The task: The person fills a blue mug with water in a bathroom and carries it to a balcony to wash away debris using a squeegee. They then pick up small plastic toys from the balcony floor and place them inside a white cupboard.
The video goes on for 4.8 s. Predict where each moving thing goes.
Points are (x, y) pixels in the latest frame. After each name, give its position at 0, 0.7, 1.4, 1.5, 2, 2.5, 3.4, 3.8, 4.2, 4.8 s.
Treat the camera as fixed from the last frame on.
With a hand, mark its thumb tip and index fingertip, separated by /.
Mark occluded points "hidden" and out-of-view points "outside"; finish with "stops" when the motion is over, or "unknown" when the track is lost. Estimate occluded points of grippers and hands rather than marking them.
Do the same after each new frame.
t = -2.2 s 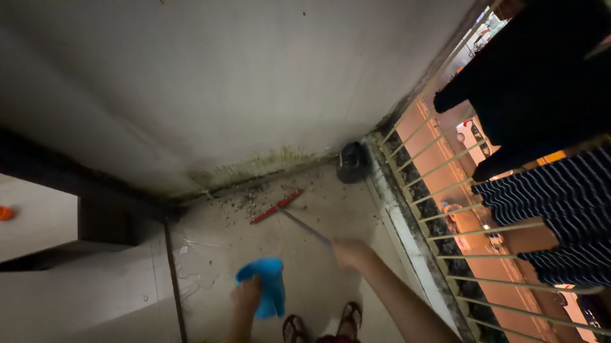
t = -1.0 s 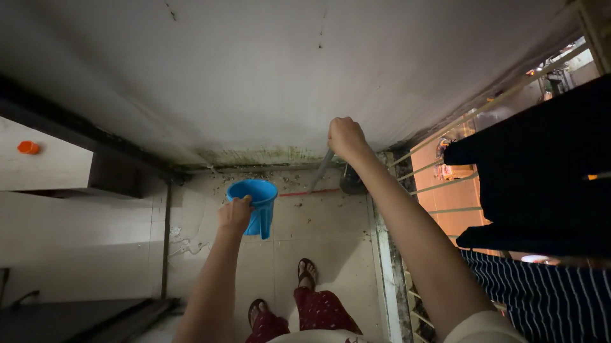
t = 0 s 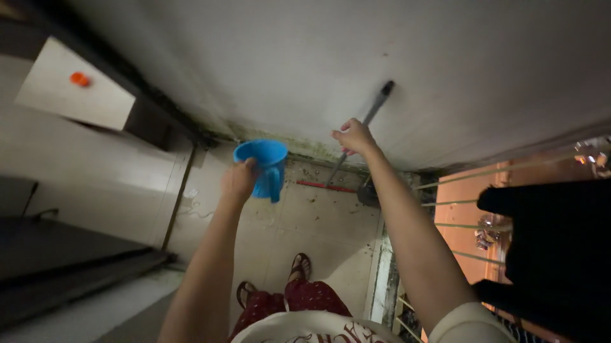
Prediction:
blue plastic mug: (263, 166) (173, 131) (50, 121) (31, 126) outside outside outside outside outside outside
small red and green plastic toy: hidden hidden (12, 184) (19, 194) outside outside hidden hidden hidden outside
left hand: (259, 171)/(254, 165) (131, 164)/(124, 161) outside/(16, 167) (9, 189)/(21, 174) outside outside outside outside outside outside
right hand: (332, 132)/(345, 129) (192, 140)/(191, 144) (72, 122)/(79, 131) (56, 125)/(63, 133) (8, 119)/(18, 124) (6, 48)/(17, 53) outside outside outside outside

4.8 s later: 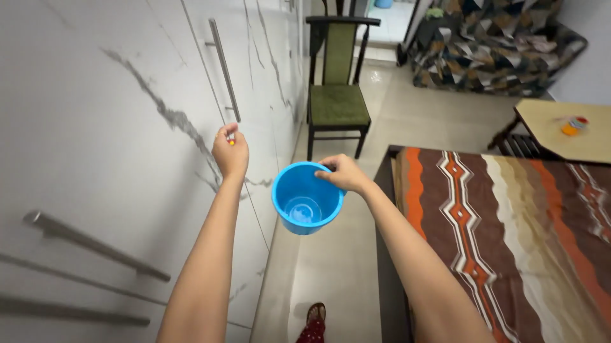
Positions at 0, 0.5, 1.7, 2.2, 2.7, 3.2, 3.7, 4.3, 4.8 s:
blue plastic mug: (307, 197) (291, 149) (351, 141) (317, 124) (285, 117) (268, 106) (265, 99) (269, 81) (278, 58)
small red and green plastic toy: (232, 141) (235, 93) hidden hidden (247, 82) hidden hidden (253, 51) hidden
white marble-patterned cupboard door: (246, 114) (237, 80) (325, 55) outside stops
left hand: (236, 132)/(235, 125) (233, 94)/(229, 84) (359, 75)/(351, 85) (278, 105)/(280, 114) (249, 82)/(248, 86) (234, 73)/(227, 72) (241, 64)/(229, 61) outside outside
right hand: (317, 172)/(315, 168) (297, 127)/(290, 119) (350, 120)/(341, 88) (328, 105)/(329, 105) (295, 99)/(294, 96) (276, 89)/(276, 87) (273, 81)/(269, 79) (267, 57)/(263, 57) (257, 5)/(247, 3)

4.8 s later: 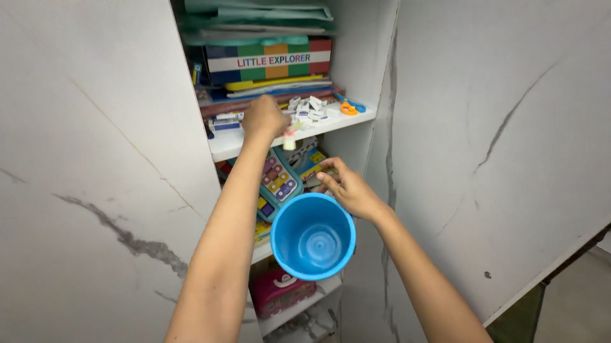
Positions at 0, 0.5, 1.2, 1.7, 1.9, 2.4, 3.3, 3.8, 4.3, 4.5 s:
blue plastic mug: (313, 236) (304, 226) (313, 237) (323, 248) (321, 246) (320, 240) (305, 241) (311, 244) (323, 257) (342, 283)
light-up slingshot toy with pink rubber band: (289, 133) (303, 127) (319, 152) (324, 166) (326, 167) (333, 165) (296, 72) (290, 116) (295, 113) (271, 114)
left hand: (283, 123)/(280, 119) (305, 123)/(299, 105) (306, 113)/(304, 110) (325, 121)/(318, 124) (321, 122)/(311, 127) (336, 139)/(316, 140) (290, 88)/(284, 86) (288, 121)/(279, 108) (291, 107)/(284, 102) (322, 127)/(317, 119)
right hand: (319, 176)/(321, 166) (314, 149)/(308, 149) (320, 162)/(322, 167) (326, 176)/(326, 179) (327, 175)/(328, 177) (335, 170)/(334, 169) (312, 169)/(316, 148) (315, 182)/(320, 157) (333, 197)/(339, 167) (351, 214)/(355, 183)

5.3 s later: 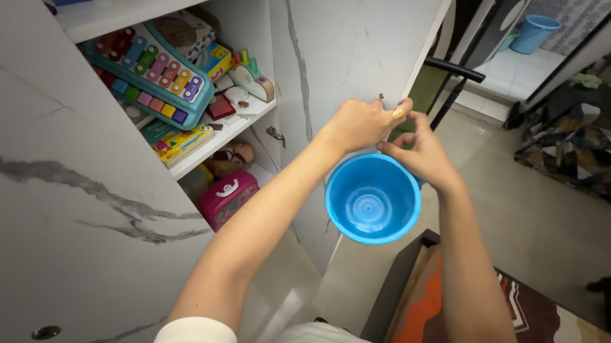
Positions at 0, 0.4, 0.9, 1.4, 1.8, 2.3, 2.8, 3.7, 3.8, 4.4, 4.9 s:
blue plastic mug: (372, 198) (318, 227) (194, 209) (239, 210) (331, 164) (430, 130) (472, 98) (561, 74) (563, 70) (577, 42) (579, 20)
white marble-patterned cupboard door: (348, 86) (317, 102) (240, 105) (312, 66) (312, 66) (312, 66) hidden hidden hidden hidden hidden
left hand: (392, 121)/(407, 99) (322, 143)/(326, 124) (163, 140)/(154, 100) (186, 132)/(148, 105) (306, 143)/(283, 112) (412, 123)/(407, 117) (461, 88)/(457, 86) (544, 74)/(544, 65) (547, 70)/(546, 62) (564, 39)/(562, 37) (565, 19)/(561, 19)
right hand: (382, 147)/(400, 119) (321, 171)/(327, 139) (186, 156)/(191, 116) (234, 187)/(244, 172) (344, 157)/(350, 156) (449, 127)/(457, 129) (486, 104)/(487, 116) (574, 82)/(576, 90) (574, 80)/(580, 86) (588, 48)/(592, 55) (593, 20)/(594, 26)

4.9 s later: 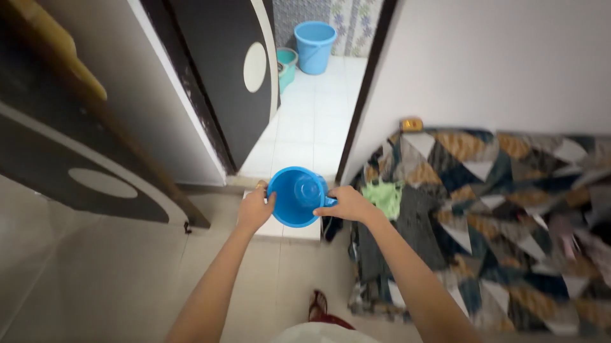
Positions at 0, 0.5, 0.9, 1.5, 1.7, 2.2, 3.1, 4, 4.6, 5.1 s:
blue plastic mug: (296, 196) (266, 110) (275, 59) (302, 28) (312, 18) outside (328, 23) (322, 43) (324, 42) (342, 11)
left hand: (274, 193)/(268, 188) (250, 117)/(244, 111) (261, 65)/(256, 60) (289, 35)/(286, 28) (298, 26)/(296, 21) (310, 18)/(309, 16) (300, 29)/(298, 33) (304, 49)/(303, 52) (307, 40)/(306, 43) (335, 4)/(332, 13)
right hand: (316, 215)/(328, 208) (280, 118)/(289, 118) (280, 61)/(291, 63) (310, 26)/(316, 28) (320, 15)/(325, 17) outside/(337, 1) (327, 26)/(325, 22) (319, 46)/(320, 41) (330, 41)/(330, 44) (348, 11)/(349, 14)

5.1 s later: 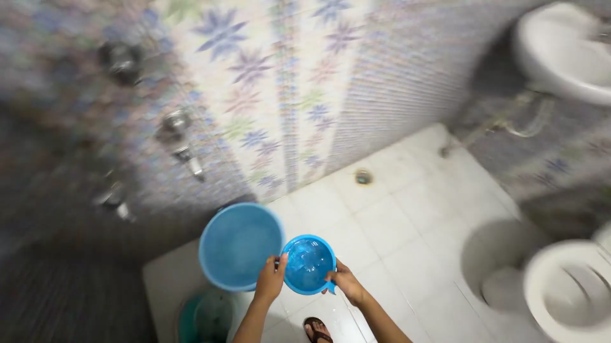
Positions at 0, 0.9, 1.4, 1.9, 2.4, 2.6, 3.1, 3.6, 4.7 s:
blue plastic mug: (307, 264) outside outside hidden hidden hidden hidden hidden hidden
left hand: (285, 256)/(281, 262) outside outside unknown
right hand: (329, 276)/(323, 259) outside unknown

